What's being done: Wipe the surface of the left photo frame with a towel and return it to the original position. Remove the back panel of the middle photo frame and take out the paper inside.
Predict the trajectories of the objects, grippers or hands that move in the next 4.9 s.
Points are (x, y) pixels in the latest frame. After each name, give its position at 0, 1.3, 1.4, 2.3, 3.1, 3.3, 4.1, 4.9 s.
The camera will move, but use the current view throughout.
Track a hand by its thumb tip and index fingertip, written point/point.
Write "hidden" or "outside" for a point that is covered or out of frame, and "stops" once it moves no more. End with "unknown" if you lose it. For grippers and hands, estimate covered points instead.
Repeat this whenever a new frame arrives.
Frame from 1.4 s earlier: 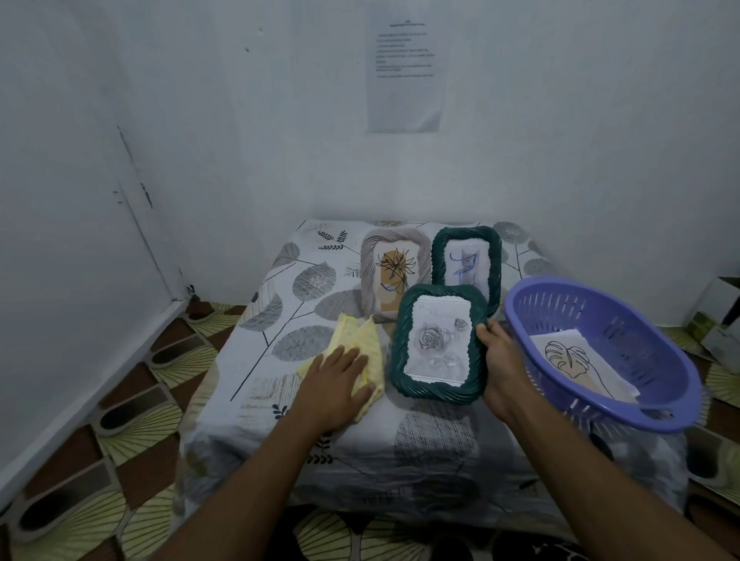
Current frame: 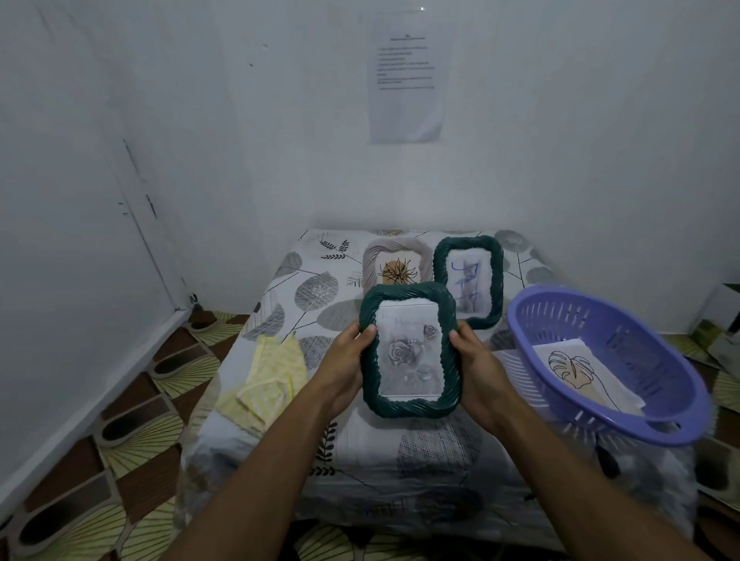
green photo frame with rose sketch: (409, 349) (323, 293) (322, 289) stops
grey-beige photo frame: (397, 271) (397, 271) (397, 271) (397, 271) (397, 271) (397, 271) (408, 283) (403, 315)
paper with spiky flower drawing: (398, 271) (398, 271) (398, 271) (398, 271) (398, 271) (398, 271) (409, 284) (404, 314)
left hand: (375, 327)/(387, 320) (298, 277)/(307, 275) (298, 274)/(308, 272) (301, 270)/(301, 271) (372, 375)/(360, 347) (377, 361)/(365, 336) (383, 261)/(384, 235) (381, 288)/(381, 276)
right hand: (448, 332)/(433, 315) (404, 370)/(405, 351) (405, 371)/(406, 352) (403, 370)/(405, 350) (419, 369)/(420, 354) (430, 371)/(433, 350) (431, 369)/(433, 350) (386, 347)/(400, 326)

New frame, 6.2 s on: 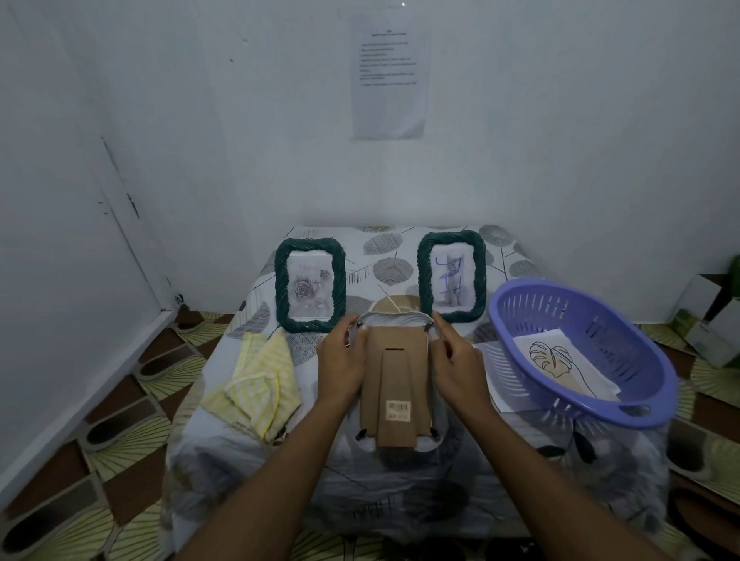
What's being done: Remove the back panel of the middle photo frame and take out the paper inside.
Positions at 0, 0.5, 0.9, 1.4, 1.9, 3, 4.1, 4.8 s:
grey-beige photo frame: (397, 382) (402, 390) (400, 387) (411, 363) (403, 332) (417, 361) (427, 376) (422, 376)
brown cardboard back panel: (397, 383) (402, 390) (399, 387) (411, 363) (403, 332) (417, 361) (427, 371) (345, 367)
left hand: (363, 324)/(361, 315) (362, 329)/(365, 318) (360, 331)/(365, 314) (362, 349)/(364, 337) (380, 375)/(355, 314) (378, 360)/(379, 335) (415, 365)/(415, 351) (321, 360)/(323, 338)
right hand: (437, 334)/(435, 306) (439, 329)/(433, 315) (443, 337)/(435, 317) (453, 317)/(446, 314) (429, 360)/(447, 308) (464, 367)/(457, 347) (467, 368)/(457, 354) (457, 366)/(455, 350)

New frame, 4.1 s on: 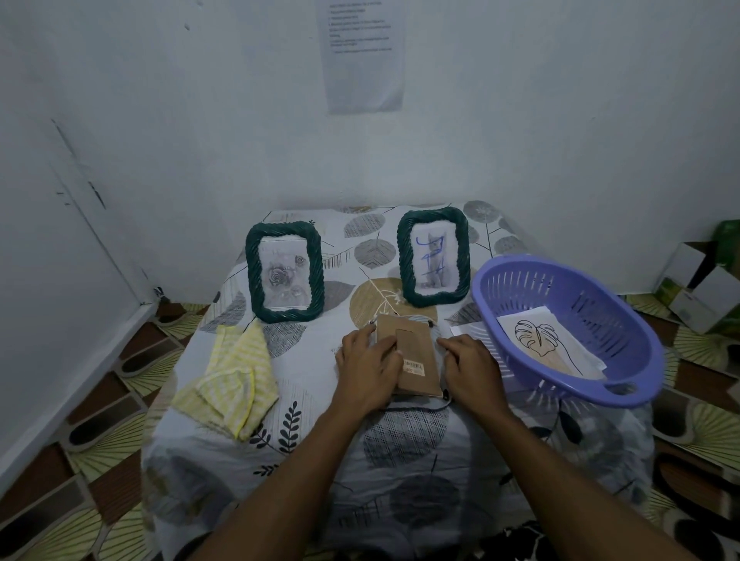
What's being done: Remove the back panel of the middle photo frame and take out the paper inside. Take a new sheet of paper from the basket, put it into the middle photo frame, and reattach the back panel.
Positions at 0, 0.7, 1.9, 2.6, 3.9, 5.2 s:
grey-beige photo frame: (409, 362) (405, 362) (398, 364) (404, 367) (395, 359) (395, 359)
brown cardboard back panel: (409, 356) (325, 356) (305, 368) stops
paper with spiky flower drawing: hidden (404, 360) (398, 361) (394, 354) (493, 354) (490, 354)
paper with monstera leaf drawing: (547, 344) (547, 344) (547, 344) (547, 344) (547, 344) (526, 342)
left hand: (396, 352)/(397, 336) (298, 351)/(299, 328) (383, 357)/(365, 342) (374, 340)/(372, 329) (471, 346)/(475, 347) (496, 312)/(478, 290)
right hand: (451, 352)/(440, 337) (440, 349)/(438, 333) (435, 355)/(432, 339) (437, 348)/(434, 330) (484, 321)/(488, 307) (532, 321)/(543, 334)

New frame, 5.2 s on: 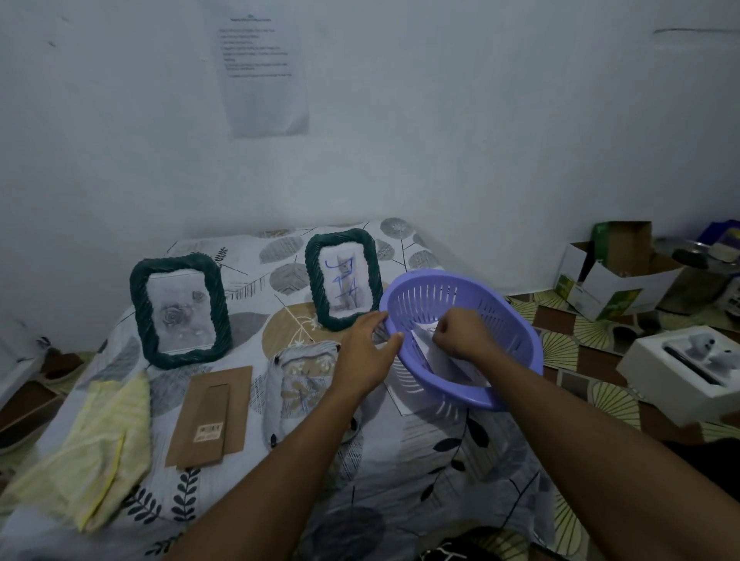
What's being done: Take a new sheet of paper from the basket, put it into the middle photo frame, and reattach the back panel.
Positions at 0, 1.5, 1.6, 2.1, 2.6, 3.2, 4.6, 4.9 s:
brown cardboard back panel: (210, 416) (210, 416) (210, 416) (210, 416) (212, 415) (298, 370) (311, 398) (309, 399)
paper with monstera leaf drawing: (439, 353) (297, 394) (296, 395) (284, 401) (267, 425) (267, 425) hidden hidden
left hand: (400, 330)/(385, 309) (286, 394)/(282, 376) (286, 394)/(282, 377) (277, 385)/(275, 372) (216, 412)/(198, 429) (295, 354)/(276, 350) (279, 398)/(274, 380) (280, 399)/(275, 379)
right hand: (439, 334)/(448, 346) (334, 385)/(334, 373) (334, 386)/(334, 373) (334, 386)/(336, 373) (337, 384)/(338, 364) (325, 353)/(325, 328) (327, 383)/(326, 366) (326, 386)/(324, 368)

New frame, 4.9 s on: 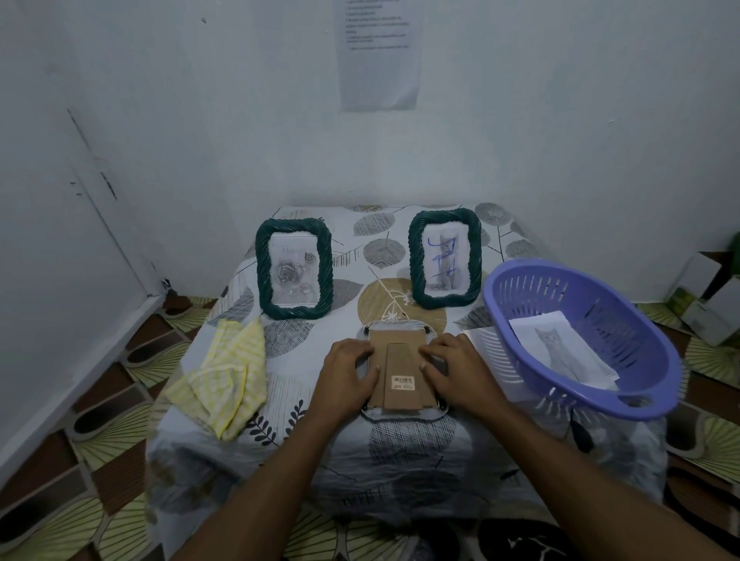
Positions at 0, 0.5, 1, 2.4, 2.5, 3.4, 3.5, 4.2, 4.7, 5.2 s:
grey-beige photo frame: (401, 370) (401, 372) (401, 371) (394, 353) stops
brown cardboard back panel: (401, 369) (401, 369) (401, 369) (394, 352) stops
left hand: (378, 363)/(373, 344) (381, 361)/(373, 340) (378, 359)/(373, 330) (373, 399)/(362, 384) (373, 399)/(363, 381) (373, 393)/(363, 375) (372, 393)/(363, 376) (374, 394)/(363, 376) (372, 394)/(360, 384) (373, 394)/(360, 382)
right hand: (422, 359)/(420, 342) (425, 350)/(430, 327) (426, 350)/(424, 328) (421, 394)/(429, 384) (420, 394)/(428, 385) (423, 393)/(427, 381) (422, 392)/(426, 379) (421, 390)/(422, 379) (421, 386)/(429, 393) (425, 383)/(428, 389)

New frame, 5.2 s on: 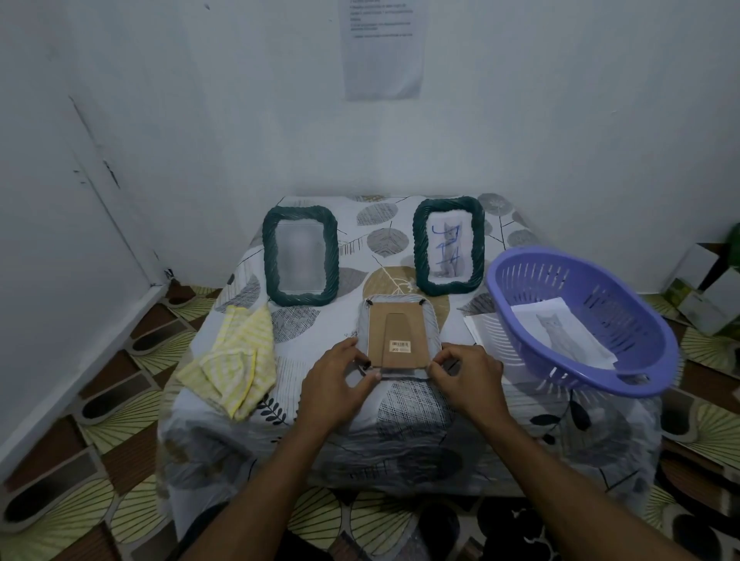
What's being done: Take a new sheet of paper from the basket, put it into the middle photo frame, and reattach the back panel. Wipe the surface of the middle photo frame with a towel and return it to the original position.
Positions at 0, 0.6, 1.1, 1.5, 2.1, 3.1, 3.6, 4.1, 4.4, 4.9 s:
yellow striped towel: (231, 362) (231, 362) (231, 362) (231, 362) (239, 369) (238, 369) (261, 351) (284, 354) (316, 350) (309, 350)
grey-beige photo frame: (399, 337) (391, 316) (394, 317) (388, 327) (379, 337) (375, 343) (370, 339) (389, 334) (389, 328) (400, 323)
brown cardboard back panel: (399, 335) (396, 303) hidden hidden hidden hidden hidden hidden hidden hidden
paper with monstera leaf drawing: hidden hidden (395, 312) (388, 324) (379, 333) (374, 339) (371, 336) (392, 328) (390, 310) (401, 318)
left hand: (379, 374)/(367, 364) (435, 309)/(401, 303) (363, 313)/(380, 302) (305, 316)/(298, 303) (258, 335)/(248, 324) (253, 365)/(250, 374) (350, 310)/(359, 307) (387, 355)/(374, 312) (410, 374)/(402, 330) (393, 357)/(383, 320)
right hand: (430, 365)/(432, 369) (445, 310)/(429, 305) (430, 313)/(425, 297) (425, 314)/(421, 298) (414, 323)/(409, 304) (408, 327)/(406, 311) (403, 325)/(399, 308) (424, 321)/(416, 303) (428, 313)/(420, 298) (436, 308)/(428, 293)

